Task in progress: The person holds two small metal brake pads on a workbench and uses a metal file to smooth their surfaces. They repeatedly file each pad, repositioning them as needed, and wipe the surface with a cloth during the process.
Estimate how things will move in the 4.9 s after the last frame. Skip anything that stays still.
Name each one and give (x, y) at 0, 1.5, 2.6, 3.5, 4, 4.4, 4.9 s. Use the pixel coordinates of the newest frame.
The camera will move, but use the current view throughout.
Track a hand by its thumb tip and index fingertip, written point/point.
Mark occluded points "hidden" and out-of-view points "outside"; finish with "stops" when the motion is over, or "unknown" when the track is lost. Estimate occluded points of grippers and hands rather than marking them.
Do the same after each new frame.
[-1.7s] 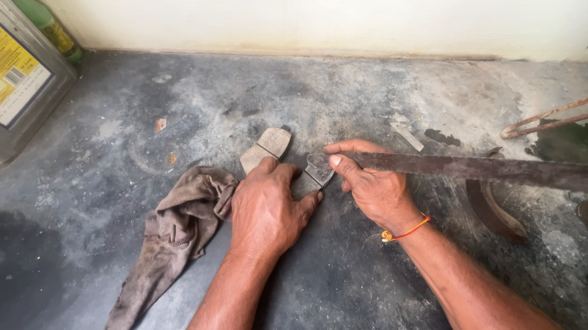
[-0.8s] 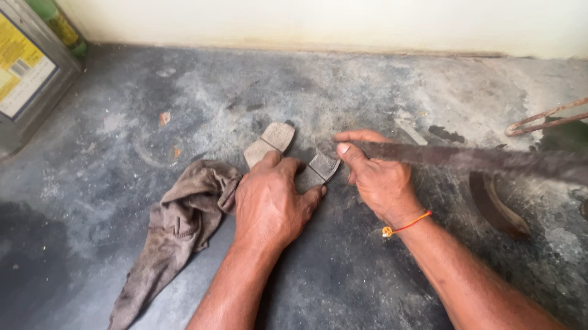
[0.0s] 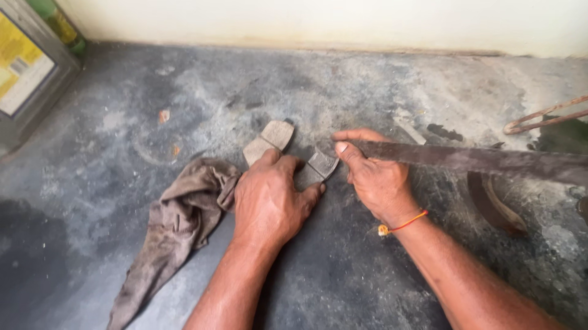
long metal saw blade: (455, 158) (458, 156) (454, 150) (461, 146) (458, 135) (464, 137) (454, 129)
right hand: (336, 148)/(331, 142) (342, 147)/(337, 141) (337, 146)/(333, 139) (341, 140)/(338, 135) (338, 147)/(336, 143) (347, 140)/(346, 134) (343, 144)/(340, 139)

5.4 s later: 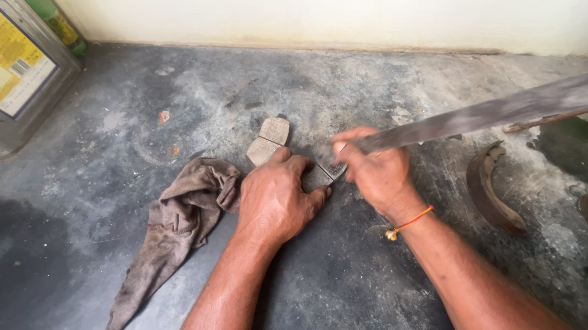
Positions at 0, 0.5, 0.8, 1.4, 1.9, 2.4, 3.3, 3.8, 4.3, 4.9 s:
long metal saw blade: (455, 123) (456, 126) (463, 137) (449, 114) (448, 113) (449, 106) (449, 107) (451, 108) (455, 118) (467, 125)
right hand: (343, 146)/(340, 139) (348, 142)/(346, 136) (359, 134)/(355, 134) (340, 150)/(337, 147) (341, 145)/(337, 144) (339, 147)/(335, 144) (340, 146)/(337, 143) (344, 146)/(341, 143) (346, 140)/(342, 136) (361, 130)/(357, 126)

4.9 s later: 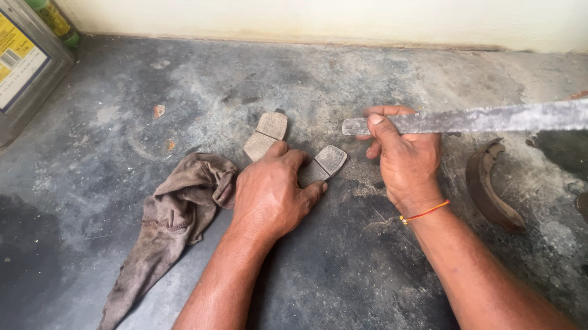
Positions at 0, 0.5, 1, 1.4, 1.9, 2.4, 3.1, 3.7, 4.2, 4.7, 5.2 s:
long metal saw blade: (469, 120) (470, 123) (454, 100) (454, 100) (451, 98) (447, 91) (464, 114) (448, 94) (451, 94) (470, 120) (456, 101)
right hand: (361, 126)/(356, 121) (354, 128)/(352, 126) (342, 142)/(338, 139) (346, 140)/(342, 138) (346, 138)/(340, 138) (342, 143)/(337, 141) (357, 128)/(352, 128) (342, 139)/(337, 139) (338, 138)/(335, 139) (369, 118)/(370, 115) (348, 129)/(348, 130)

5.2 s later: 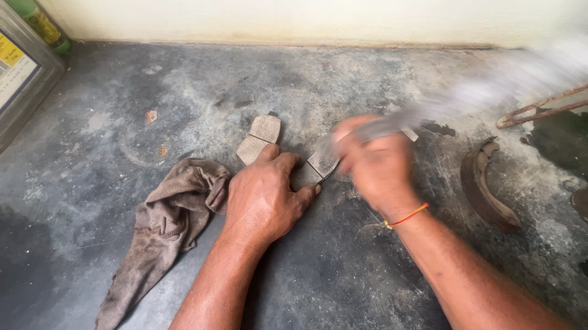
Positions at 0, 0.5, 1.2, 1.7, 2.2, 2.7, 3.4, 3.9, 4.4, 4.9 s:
long metal saw blade: (450, 101) (436, 84) (460, 108) (434, 83) (449, 86) (461, 100) (451, 88) (461, 103) (452, 93) (419, 82)
right hand: (343, 130)/(342, 131) (338, 135)/(335, 136) (352, 121)/(348, 121) (339, 133)/(334, 134) (343, 131)/(339, 138) (356, 118)/(352, 118) (343, 129)/(338, 131) (356, 119)/(350, 120) (347, 126)/(341, 129) (337, 135)/(333, 138)

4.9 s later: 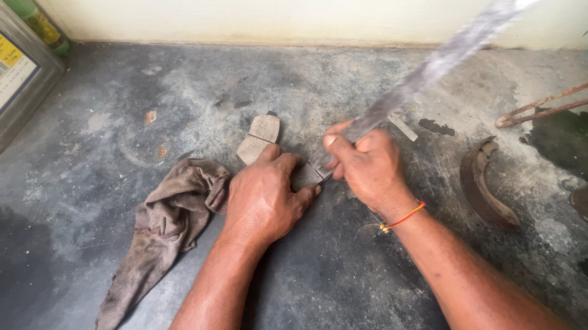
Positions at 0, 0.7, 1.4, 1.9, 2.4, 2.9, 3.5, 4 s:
long metal saw blade: (415, 82) (460, 106) (454, 97) (459, 99) (438, 86) (420, 84) (438, 85) (440, 86)
right hand: (334, 136)/(330, 138) (359, 120)/(354, 120) (355, 121)/(349, 122) (357, 121)/(350, 122) (346, 133)/(338, 136) (339, 132)/(333, 136) (341, 130)/(335, 133) (340, 127)/(334, 129)

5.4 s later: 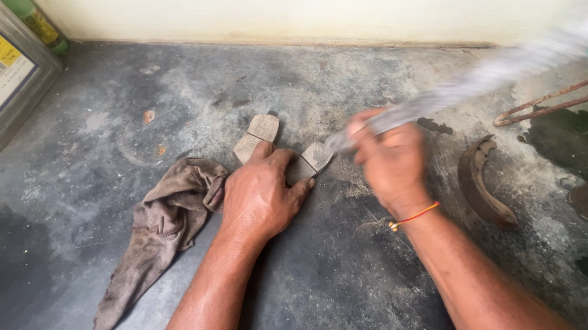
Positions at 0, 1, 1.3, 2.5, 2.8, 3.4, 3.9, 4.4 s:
long metal saw blade: (450, 93) (421, 83) (415, 78) (405, 80) (449, 88) (434, 81) (451, 88) (447, 86)
right hand: (351, 126)/(350, 124) (340, 133)/(338, 134) (340, 130)/(337, 130) (334, 134)/(331, 135) (346, 122)/(341, 123) (338, 127)/(335, 128) (352, 120)/(348, 119) (348, 126)/(343, 128)

